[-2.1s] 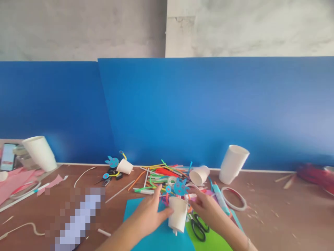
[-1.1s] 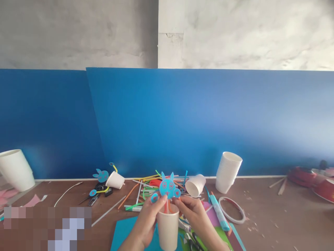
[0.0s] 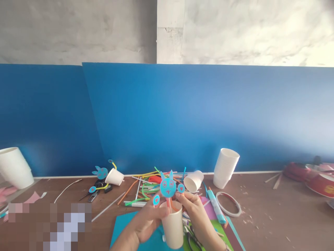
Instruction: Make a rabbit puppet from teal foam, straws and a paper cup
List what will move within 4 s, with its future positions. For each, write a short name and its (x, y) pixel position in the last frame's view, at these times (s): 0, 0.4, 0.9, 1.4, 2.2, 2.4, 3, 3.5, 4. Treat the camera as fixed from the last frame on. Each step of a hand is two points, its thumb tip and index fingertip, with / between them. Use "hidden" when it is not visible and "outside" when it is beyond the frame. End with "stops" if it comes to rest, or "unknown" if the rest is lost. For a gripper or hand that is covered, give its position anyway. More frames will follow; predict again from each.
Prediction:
teal rabbit puppet in paper cup: (172, 215) (165, 198) (160, 191) (158, 190) (159, 191) (162, 193) (161, 192) (160, 191) (167, 203)
left hand: (172, 209)/(177, 196) (164, 192)/(165, 185) (162, 190)/(165, 183) (164, 192)/(167, 189) (166, 195)/(169, 190) (167, 195)/(172, 195) (165, 193)/(169, 196) (166, 194)/(168, 187) (157, 184)/(165, 182)
right hand: (176, 193)/(176, 205) (180, 195)/(173, 194) (165, 207)/(164, 219) (162, 211)/(163, 222) (159, 217)/(160, 227) (161, 215)/(159, 225) (162, 213)/(160, 223) (171, 206)/(167, 200) (177, 190)/(174, 199)

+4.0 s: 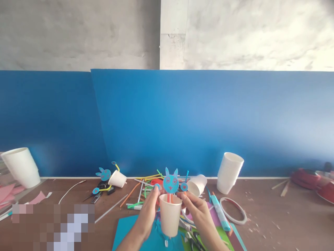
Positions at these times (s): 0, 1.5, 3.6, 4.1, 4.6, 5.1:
teal rabbit puppet in paper cup: (170, 206) (171, 218) (127, 176) stops
left hand: (160, 187)/(167, 185) (169, 195)/(170, 187) (128, 181)/(113, 175) (169, 219)/(175, 204) (172, 220)/(178, 205) (166, 207)/(172, 191)
right hand: (180, 194)/(177, 203) (177, 199)/(176, 204) (194, 217)/(191, 221) (197, 193)/(197, 193) (205, 183)/(203, 184) (207, 181)/(205, 181)

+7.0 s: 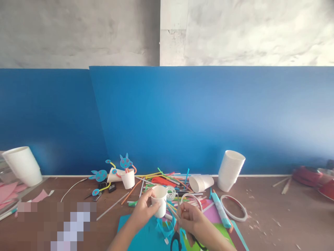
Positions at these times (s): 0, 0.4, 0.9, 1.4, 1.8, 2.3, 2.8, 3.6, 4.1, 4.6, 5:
black-handled scissors: (180, 232) (180, 234) (179, 234) (178, 234) (178, 235) (176, 229) (176, 231) (173, 223) (174, 220) (175, 220) (182, 217)
right hand: (177, 220)/(180, 220) (175, 224)/(178, 223) (176, 227)/(176, 224) (174, 227)/(175, 226) (175, 228)/(175, 227) (179, 231)/(176, 225) (174, 224)/(174, 224) (175, 226)/(172, 220) (176, 225)/(172, 218) (179, 226)/(172, 217) (174, 206)/(176, 207)

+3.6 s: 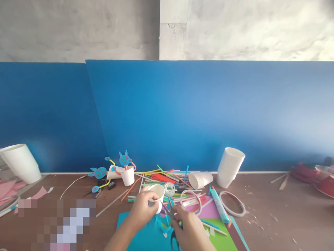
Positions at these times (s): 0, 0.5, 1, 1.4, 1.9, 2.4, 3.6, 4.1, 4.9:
white paper cup: (156, 198) (157, 197) (157, 198) (164, 206) (159, 205) (151, 195) (156, 203) (159, 197) (158, 207)
black-handled scissors: (173, 220) (174, 216) (175, 216) (182, 215) (182, 217) (173, 236) stops
thin wooden stick: hidden hidden hidden hidden hidden hidden hidden (187, 225) (197, 206)
left hand: (158, 201)/(160, 206) (157, 202)/(160, 207) (158, 201)/(161, 206) (161, 199)/(158, 191) (164, 198)/(155, 183) (156, 189)/(149, 180) (161, 196)/(156, 196) (156, 193)/(160, 187) (157, 193)/(161, 201)
right hand: (175, 222)/(171, 216) (176, 221)/(171, 214) (178, 222)/(172, 213) (174, 203)/(176, 204) (173, 204)/(176, 207) (187, 211)/(182, 219) (185, 200)/(183, 205) (173, 208)/(170, 207) (188, 203)/(182, 203)

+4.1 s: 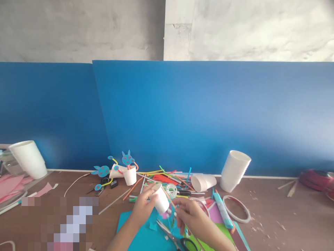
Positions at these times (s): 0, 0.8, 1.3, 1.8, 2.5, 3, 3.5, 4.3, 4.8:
white paper cup: (160, 199) (159, 209) (158, 209) (158, 209) (162, 200) (156, 193) (156, 191) (157, 194) (155, 191)
thin wooden stick: (189, 229) (200, 209) (198, 203) (192, 205) (188, 221) (179, 217) (168, 208) (169, 212) (168, 216)
left hand: (158, 194)/(162, 188) (158, 195)/(162, 202) (159, 196)/(160, 203) (160, 195)/(159, 204) (160, 194)/(159, 183) (161, 198)/(151, 177) (162, 197)/(155, 180) (164, 201)/(156, 181) (162, 199)/(158, 183)
right hand: (175, 210)/(172, 210) (190, 206)/(184, 205) (192, 201)/(185, 202) (188, 205)/(182, 205) (181, 215)/(173, 205) (176, 219)/(171, 210) (171, 221)/(167, 213) (170, 226)/(166, 218) (170, 204)/(161, 206)

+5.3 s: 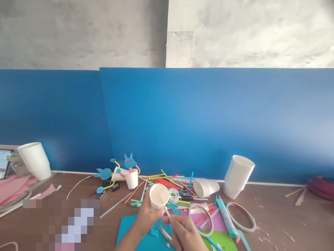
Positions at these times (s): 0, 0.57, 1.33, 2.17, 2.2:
white paper cup: (159, 197) (159, 197) (161, 200) (152, 190) (151, 189)
left hand: (164, 207)/(161, 188) (163, 206)/(161, 186) (163, 210)/(161, 187) (158, 198)/(151, 182) (157, 196)/(149, 180)

